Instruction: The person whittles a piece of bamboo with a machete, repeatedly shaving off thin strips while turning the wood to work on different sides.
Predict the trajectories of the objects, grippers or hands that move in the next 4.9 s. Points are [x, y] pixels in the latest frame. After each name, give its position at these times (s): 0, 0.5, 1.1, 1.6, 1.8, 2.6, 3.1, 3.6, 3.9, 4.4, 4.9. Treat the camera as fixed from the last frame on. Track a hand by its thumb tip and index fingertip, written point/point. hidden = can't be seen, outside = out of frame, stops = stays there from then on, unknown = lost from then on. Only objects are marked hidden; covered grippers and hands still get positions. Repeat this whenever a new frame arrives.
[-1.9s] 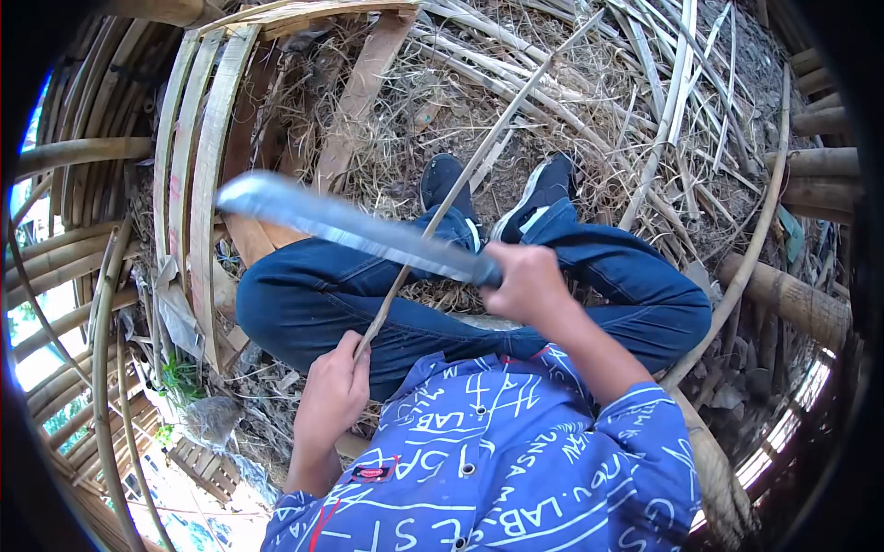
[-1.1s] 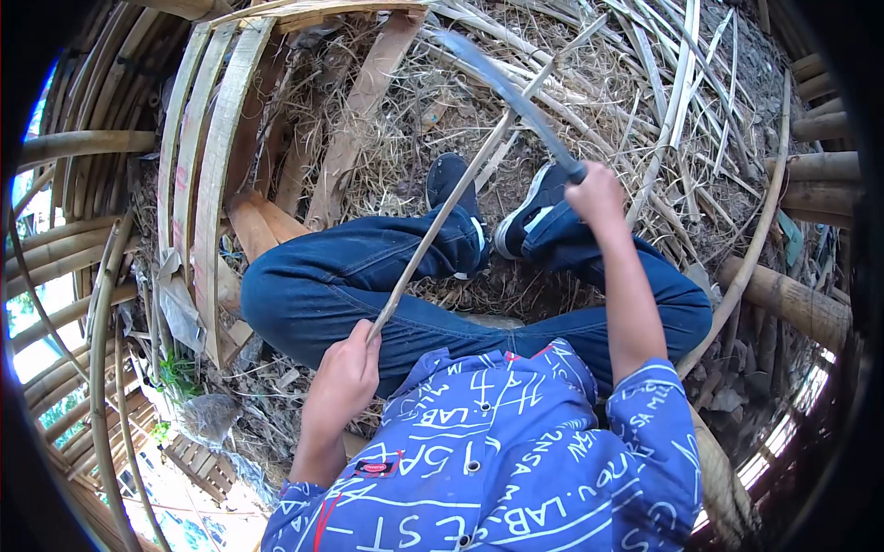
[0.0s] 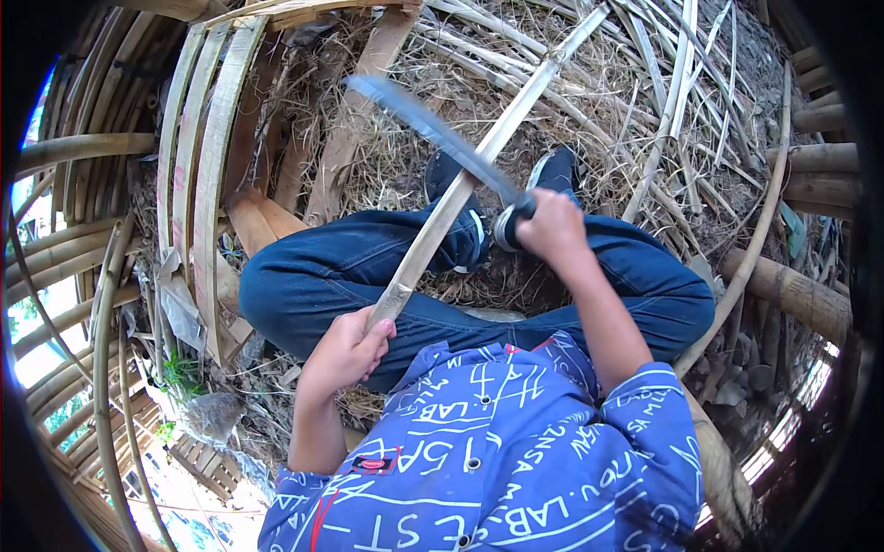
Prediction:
machete: [456, 146] [371, 236] [389, 241] [410, 222] [410, 222] [376, 244] [478, 136] [488, 129] [460, 153] [472, 151] [490, 141]
right hand: [525, 212]/[531, 204] [471, 292]/[473, 276] [487, 278]/[496, 262] [507, 261]/[515, 246] [510, 259]/[514, 242] [474, 285]/[477, 267] [548, 194]/[552, 187] [544, 192]/[549, 184] [542, 206]/[546, 199] [555, 200]/[558, 189] [565, 190]/[566, 180]

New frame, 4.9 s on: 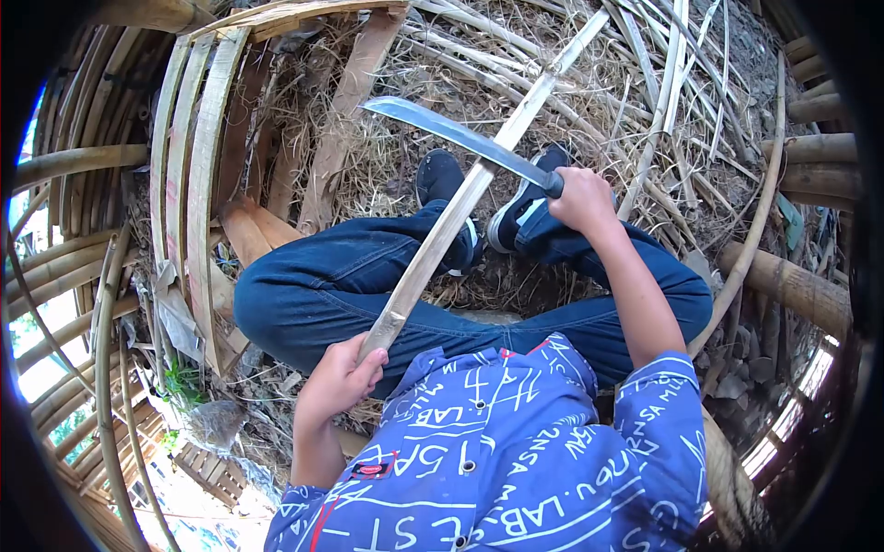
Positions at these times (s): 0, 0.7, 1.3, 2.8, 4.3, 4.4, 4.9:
machete: [479, 144] [515, 98] [530, 103] [421, 154] [483, 166] [525, 147] [370, 270]
left hand: [384, 348]/[384, 357] [374, 354]/[374, 364] [371, 354]/[370, 362] [418, 367]/[404, 344] [397, 359]/[391, 332] [399, 354]/[396, 325] [411, 355]/[413, 309]
right hand: [557, 191]/[558, 181] [575, 156]/[579, 145] [583, 158]/[588, 147] [455, 283]/[473, 289] [525, 235]/[556, 232] [555, 211]/[580, 215] [452, 329]/[481, 300]

